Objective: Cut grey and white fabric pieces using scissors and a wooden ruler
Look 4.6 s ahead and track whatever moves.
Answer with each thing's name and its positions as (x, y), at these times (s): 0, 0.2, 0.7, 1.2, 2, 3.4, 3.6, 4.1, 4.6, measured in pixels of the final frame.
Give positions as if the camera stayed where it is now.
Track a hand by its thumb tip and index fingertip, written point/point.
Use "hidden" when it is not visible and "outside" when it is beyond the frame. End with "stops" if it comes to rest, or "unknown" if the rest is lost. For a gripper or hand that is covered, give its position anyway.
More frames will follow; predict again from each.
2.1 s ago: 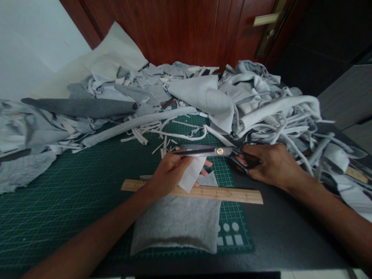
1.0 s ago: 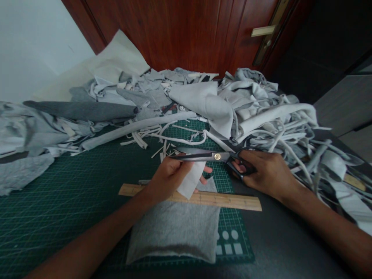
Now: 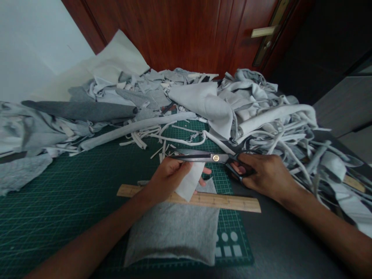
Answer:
black tailor scissors: (216, 158) (215, 157) (229, 139) (223, 140) (217, 160) (220, 152) (223, 148) (227, 140) (228, 139)
small white fabric piece: (190, 180) (190, 179) (192, 176) (189, 165) (187, 179) (185, 170) (181, 167) (176, 169) (167, 160)
left hand: (199, 163)/(209, 172) (198, 162)/(208, 172) (199, 160)/(205, 163) (195, 157)/(196, 163) (199, 162)/(195, 183) (191, 152)/(189, 163) (190, 149)/(187, 155) (185, 149)/(183, 152) (163, 133)/(167, 134)
right hand: (245, 169)/(244, 172) (244, 171)/(240, 173) (241, 160)/(245, 165) (238, 162)/(245, 164) (237, 179)/(243, 177) (232, 173)/(242, 174) (228, 169)/(240, 172) (229, 164)/(236, 166) (228, 163)/(232, 161)

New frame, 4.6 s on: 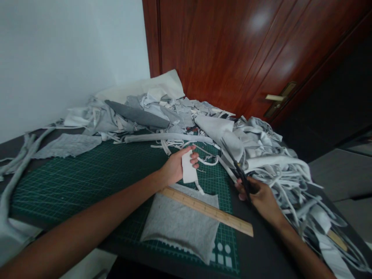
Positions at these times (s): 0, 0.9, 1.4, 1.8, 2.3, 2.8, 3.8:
black tailor scissors: (237, 167) (247, 166) (248, 166) (243, 167) (231, 175) stops
small white fabric piece: (189, 167) (203, 181) (204, 186) (204, 176) (203, 176) (202, 178) (201, 179)
left hand: (192, 148)/(196, 149) (211, 180)/(218, 172) (212, 177)/(219, 171) (211, 166)/(211, 168) (207, 169)/(210, 166) (209, 168)/(212, 166) (209, 169)/(209, 170)
right hand: (234, 185)/(236, 186) (239, 181)/(241, 183) (239, 181)/(242, 183) (243, 186)/(247, 188) (242, 191)/(245, 191) (242, 190)/(245, 191) (245, 192)/(244, 191)

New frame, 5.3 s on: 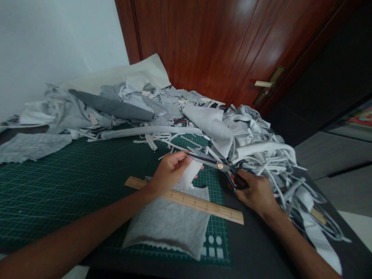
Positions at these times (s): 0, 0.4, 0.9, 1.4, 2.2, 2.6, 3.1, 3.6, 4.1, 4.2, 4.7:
black tailor scissors: (220, 166) (220, 166) (221, 165) (220, 165) (232, 156) (224, 161) (220, 165) stops
left hand: (197, 159)/(198, 164) (196, 159)/(199, 163) (196, 159)/(199, 163) (197, 158)/(196, 165) (197, 155)/(196, 159) (196, 154)/(194, 159) (195, 154)/(196, 155) stops
right hand: (239, 185)/(237, 184) (238, 184)/(238, 185) (239, 184)/(239, 186) (240, 183)/(240, 186) (233, 174)/(243, 182) (229, 178)/(236, 184) (234, 182)/(236, 183) (236, 182)/(238, 183) stops

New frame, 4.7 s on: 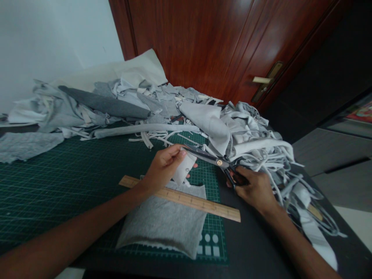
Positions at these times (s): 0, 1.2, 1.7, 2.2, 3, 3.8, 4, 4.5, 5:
black tailor scissors: (220, 163) (219, 165) (219, 165) (219, 165) (219, 165) (219, 165) (219, 165) (219, 165) (227, 158)

